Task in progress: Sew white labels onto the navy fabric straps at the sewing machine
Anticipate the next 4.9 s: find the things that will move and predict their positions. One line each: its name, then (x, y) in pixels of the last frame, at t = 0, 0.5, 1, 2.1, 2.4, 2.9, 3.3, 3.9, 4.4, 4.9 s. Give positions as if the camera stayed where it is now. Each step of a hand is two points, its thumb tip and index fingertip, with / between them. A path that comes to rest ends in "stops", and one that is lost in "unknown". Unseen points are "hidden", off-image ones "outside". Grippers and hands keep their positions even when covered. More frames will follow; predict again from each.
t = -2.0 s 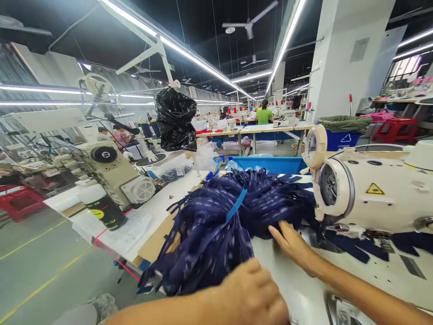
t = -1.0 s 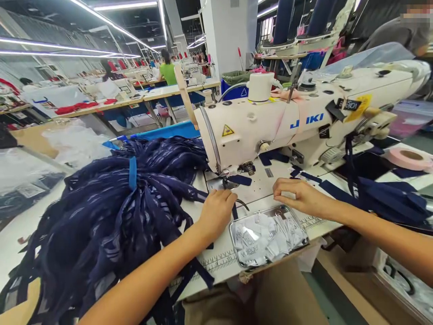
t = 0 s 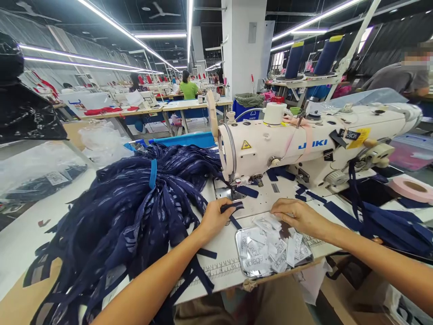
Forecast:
navy fabric strap: (202, 206) (206, 210) (203, 212) (197, 211) (196, 210) (196, 210) (200, 206) (212, 192) (210, 199) (210, 199)
white printed label: (274, 220) (246, 210) (253, 215) (226, 207) (225, 208) (224, 209) (229, 206) (233, 206) stops
left hand: (234, 208)/(234, 212) (234, 207)/(235, 210) (230, 207)/(232, 211) (233, 199)/(227, 208) (231, 204)/(226, 209) (231, 207)/(225, 210) (233, 207)/(230, 211) (237, 201)/(234, 206) (233, 213)/(229, 216) (231, 214)/(227, 218)
right hand: (274, 214)/(271, 220) (254, 218)/(250, 220) (261, 222)/(259, 226) (229, 200)/(234, 204) (230, 200)/(233, 203) (230, 200)/(232, 208) (231, 202)/(235, 207) (273, 177)/(273, 177) (261, 199)/(256, 201) (243, 208)/(245, 208)

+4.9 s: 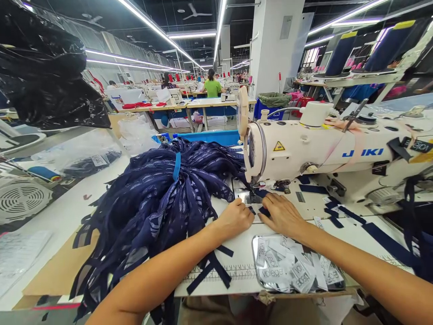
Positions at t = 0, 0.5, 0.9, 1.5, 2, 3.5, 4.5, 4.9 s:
left hand: (249, 215)/(245, 219) (251, 214)/(249, 218) (254, 215)/(253, 214) (251, 215)/(247, 219) (254, 214)/(256, 214) (247, 205)/(251, 207) (243, 208)/(252, 200) (248, 202)/(248, 197)
right hand: (263, 210)/(265, 211) (264, 205)/(264, 213) (262, 205)/(263, 213) (271, 218)/(258, 216) (272, 205)/(256, 201) (266, 205)/(257, 201) (261, 210)/(255, 199) (262, 199)/(257, 193)

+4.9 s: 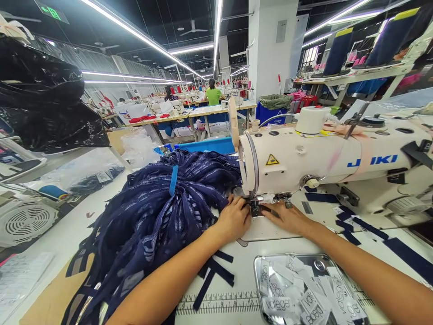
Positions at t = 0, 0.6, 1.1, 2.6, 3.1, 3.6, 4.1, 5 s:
navy fabric strap: hidden hidden hidden (201, 197) (232, 217) (221, 216) (218, 217) (228, 212)
white printed label: (326, 237) (326, 237) (326, 237) hidden (333, 236) (266, 246) (254, 230) hidden
left hand: (249, 216)/(249, 211) (244, 209)/(247, 204) (244, 209)/(248, 202) (215, 218)/(216, 224) (262, 224)/(267, 232) (260, 222)/(256, 227) (261, 228)/(256, 229) (258, 222)/(255, 227)
right hand: (264, 212)/(259, 205) (281, 220)/(271, 222) (272, 221)/(266, 226) (284, 207)/(280, 206) (332, 225)/(328, 226) (274, 232)/(281, 235) (258, 220)/(265, 223) (319, 196)/(311, 199)

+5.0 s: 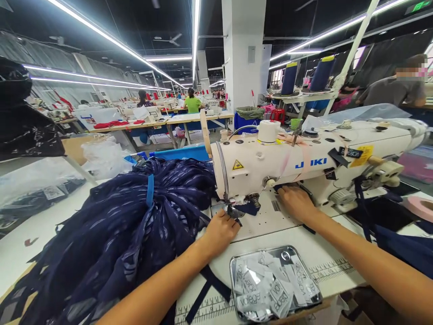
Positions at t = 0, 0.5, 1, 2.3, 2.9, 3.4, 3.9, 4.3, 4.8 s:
left hand: (234, 226)/(232, 232) (229, 238)/(224, 242) (226, 235)/(225, 239) (230, 242)/(229, 243) (236, 232)/(236, 232) (236, 227)/(237, 228) (234, 225)/(234, 227) (221, 228)/(230, 221) (223, 232)/(231, 221)
right hand: (284, 196)/(279, 200) (239, 233)/(242, 232) (241, 224)/(243, 232) (248, 228)/(235, 228) (250, 219)/(235, 217) (249, 215)/(233, 214) (245, 216)/(235, 213) (241, 228)/(234, 221) (239, 227)/(233, 218)

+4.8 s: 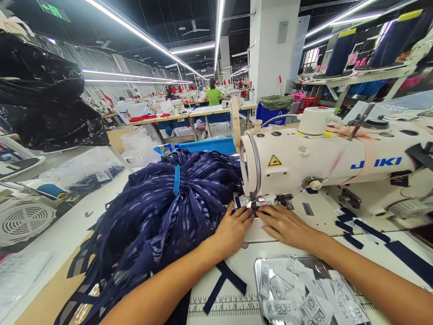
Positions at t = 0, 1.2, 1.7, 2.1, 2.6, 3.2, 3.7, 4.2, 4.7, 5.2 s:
navy fabric strap: (225, 208) (224, 195) (224, 193) (224, 192) (225, 188) hidden hidden hidden hidden hidden
navy fabric strap: hidden hidden hidden hidden hidden hidden (228, 211) (230, 217) (229, 218) (221, 221)
white printed label: hidden hidden hidden hidden hidden hidden hidden hidden (330, 276) (265, 233)
left hand: (246, 228)/(255, 217) (245, 210)/(249, 204) (246, 209)/(249, 203) (247, 208)/(249, 203) (247, 205)/(247, 202) (224, 231)/(225, 232) (255, 222)/(265, 223) (265, 222)/(267, 224) (268, 226)/(267, 229) (268, 227)/(261, 231)
right hand: (264, 225)/(257, 215) (281, 225)/(269, 221) (273, 227)/(268, 225) (270, 228)/(268, 227) (266, 225)/(264, 223) (278, 215)/(273, 214) (303, 223)/(298, 224) (346, 310)/(341, 308) (348, 290)/(337, 291) (272, 227)/(273, 232)

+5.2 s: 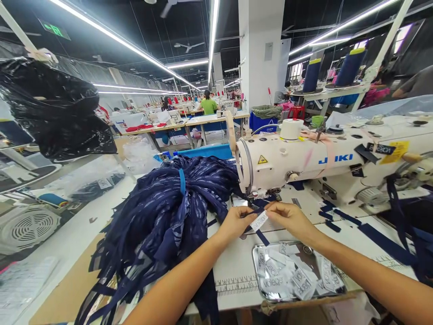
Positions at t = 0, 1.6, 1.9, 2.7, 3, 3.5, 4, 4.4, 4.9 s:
left hand: (261, 215)/(256, 221) (256, 213)/(255, 219) (252, 223)/(250, 225) (249, 227)/(245, 232) (248, 226)/(245, 231) (253, 225)/(251, 226) (250, 226)/(247, 229) (255, 226)/(255, 227) (257, 223)/(257, 222)
right hand: (264, 213)/(265, 220) (290, 184)/(288, 184) unknown

